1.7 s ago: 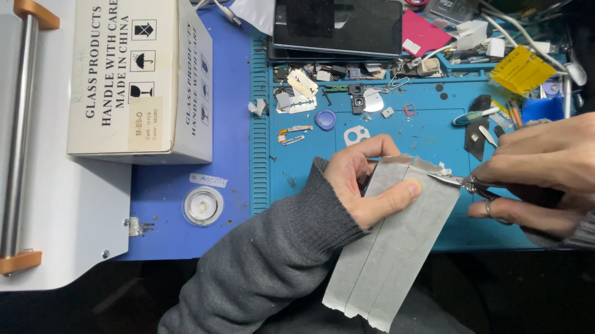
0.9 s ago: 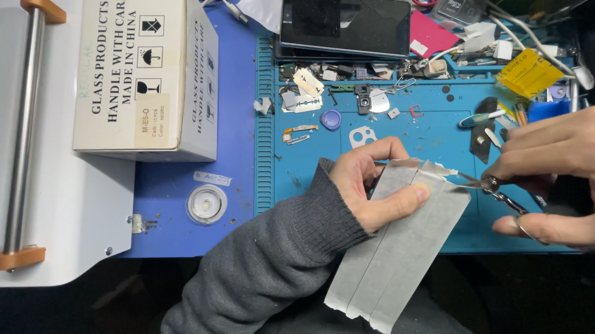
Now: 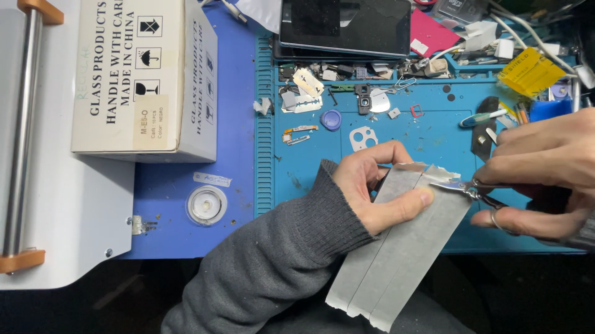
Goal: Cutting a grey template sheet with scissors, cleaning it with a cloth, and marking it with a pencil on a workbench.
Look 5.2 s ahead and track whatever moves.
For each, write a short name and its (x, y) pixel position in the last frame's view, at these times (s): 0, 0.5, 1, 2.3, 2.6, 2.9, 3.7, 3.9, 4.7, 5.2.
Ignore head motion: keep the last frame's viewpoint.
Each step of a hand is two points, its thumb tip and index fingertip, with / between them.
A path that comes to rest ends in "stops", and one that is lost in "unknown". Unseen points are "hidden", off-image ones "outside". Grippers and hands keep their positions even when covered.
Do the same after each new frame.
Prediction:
grey tape-covered panel: (400, 247) (401, 247) (400, 246) (398, 254) (397, 259) (396, 260) (396, 264) (401, 248) (407, 220) (412, 215)
small metal scissors: (474, 190) (463, 188) (464, 187) (461, 187) (454, 191) (457, 190) (481, 148) (511, 135) (495, 183) (454, 220)
ragged tape offcut: hidden (429, 175) (429, 175) (429, 175) (429, 175) (429, 175) (451, 142) (488, 116) (519, 184) hidden
left hand: (430, 195)/(403, 189) (435, 197)/(406, 192) (431, 193)/(403, 191) (436, 201)/(418, 197) (441, 208)/(427, 200) (441, 211)/(424, 207) (442, 221)/(429, 212) (429, 186)/(415, 181) (405, 171)/(396, 152) (499, 253)/(500, 217)
right hand: (474, 221)/(480, 192) (465, 215)/(469, 187) (464, 212)/(474, 188) (460, 220)/(470, 194) (454, 224)/(464, 195) (459, 226)/(464, 195) (477, 198)/(492, 166) (504, 177)/(509, 146) (492, 207)/(501, 180) (468, 240)/(488, 214)

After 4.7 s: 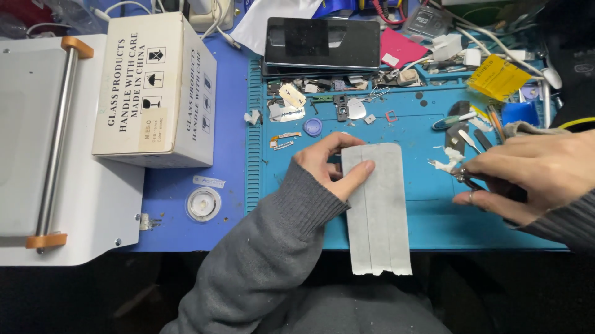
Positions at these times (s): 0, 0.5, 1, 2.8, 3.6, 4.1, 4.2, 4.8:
small metal scissors: (464, 176) (427, 213) (436, 191) (451, 167) stops
left hand: (370, 163)/(364, 148) (437, 222)/(436, 191) (355, 195)/(366, 180) unknown
right hand: (457, 197)/(464, 171) (421, 219)/(442, 197) (470, 184)/(432, 164) outside outside (523, 271)/(523, 272) (530, 262)/(526, 269) (400, 237)/(383, 237)

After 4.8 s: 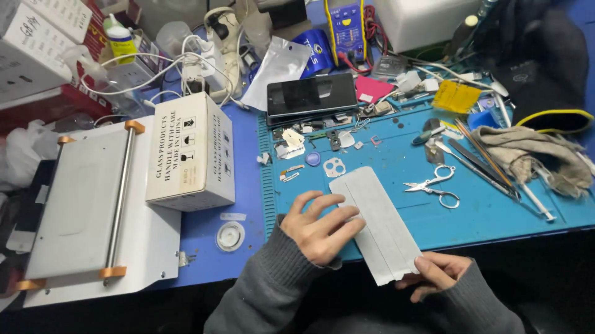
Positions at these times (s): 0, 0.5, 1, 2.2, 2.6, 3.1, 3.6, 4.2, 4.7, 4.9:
grey tape-covered panel: (377, 225) (420, 235) (368, 200) (373, 222) (364, 225) (353, 227) (349, 233) (335, 217) (339, 221) (340, 223)
small metal scissors: (432, 187) (432, 187) (432, 187) (432, 187) (434, 191) (455, 190) (423, 185) (414, 184) (409, 181) (405, 182)
left hand: (352, 219)/(360, 221) (397, 236)/(425, 199) (368, 190)/(365, 172) (358, 186)/(366, 192) (355, 187)/(361, 197) (346, 186)/(354, 191) (351, 192)/(352, 208) (353, 192)/(344, 214) (352, 192)/(359, 205) (350, 192)/(366, 194)
right hand: (416, 259)/(401, 264) (426, 241)/(419, 231) (465, 213)/(461, 138) (475, 178)/(461, 151) (460, 197)/(440, 181) (468, 203)/(450, 185) (420, 210)/(425, 185) (409, 209)/(419, 187) (404, 206)/(413, 179) (400, 203)/(411, 180)

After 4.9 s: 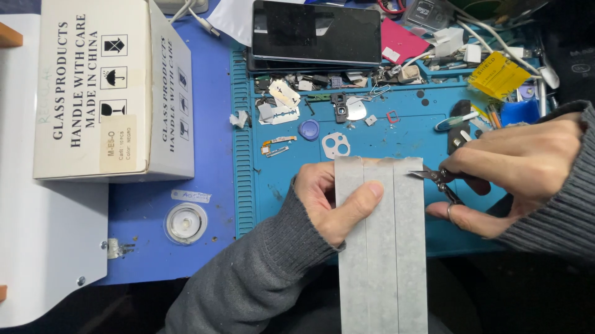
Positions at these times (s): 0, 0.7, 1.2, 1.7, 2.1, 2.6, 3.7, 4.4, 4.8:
grey tape-covered panel: (382, 250) (383, 255) (389, 246) (388, 252) (386, 252) (384, 258) (387, 261) stops
small metal scissors: (441, 178) (458, 191) (478, 193) (465, 198) (472, 198) (456, 206) (460, 204) (448, 206) (432, 210)
left hand: (378, 187)/(391, 186) (386, 197)/(403, 189) (399, 199)/(401, 200) (407, 207)/(410, 205) (403, 206)/(406, 207) (406, 215)/(408, 211) (410, 218)/(409, 219) (411, 222)/(397, 233) (413, 226)/(405, 232)
right hand: (430, 205)/(449, 177) (452, 225)/(471, 194) (476, 233)/(487, 194) (470, 236)/(483, 197) (474, 232)/(486, 200) (462, 240)/(476, 204) (465, 236)/(482, 206) (451, 233)/(478, 207) (431, 236)/(461, 203)

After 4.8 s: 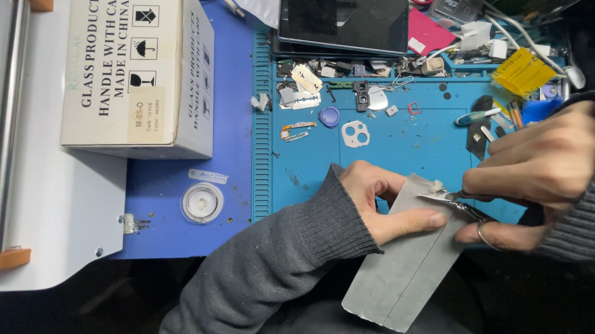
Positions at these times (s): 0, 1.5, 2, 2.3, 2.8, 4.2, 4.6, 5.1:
grey tape-covered panel: (411, 255) (413, 244) (419, 250) (419, 250) (416, 260) (409, 270) (405, 273) (404, 268)
small metal scissors: (458, 203) (471, 185) (470, 185) (479, 186) (474, 186) (473, 203) (481, 206) (496, 192)
small crumpled tape offcut: hidden (450, 170) (450, 170) (450, 170) (450, 170) (450, 170) (450, 170) (464, 178)
left hand: (441, 217)/(430, 223) (433, 198)/(438, 202) (439, 207)/(448, 206) (441, 208)/(449, 206) (444, 214)/(446, 220) (446, 229)/(447, 237) (449, 234)/(397, 235) (446, 227)/(442, 236)
right hand: (455, 229)/(488, 198) (468, 216)/(504, 186) (468, 221)/(498, 190) (476, 215)/(500, 190) (476, 224)/(499, 188) (476, 239)/(492, 203) (486, 243)/(513, 209) (495, 234)/(523, 206)

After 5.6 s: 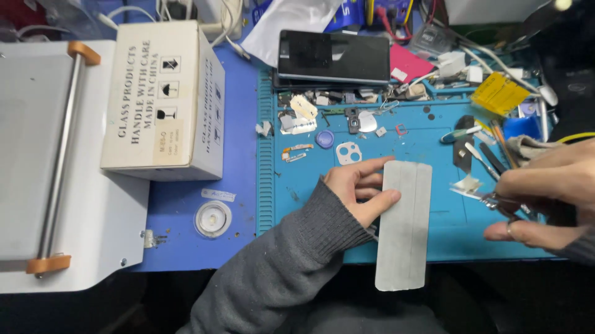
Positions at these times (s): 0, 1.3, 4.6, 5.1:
small metal scissors: (492, 200) (479, 219) stops
left hand: (396, 194)/(392, 158) (398, 232)/(428, 220) unknown
right hand: (486, 235)/(513, 211) (492, 214)/(486, 178) unknown

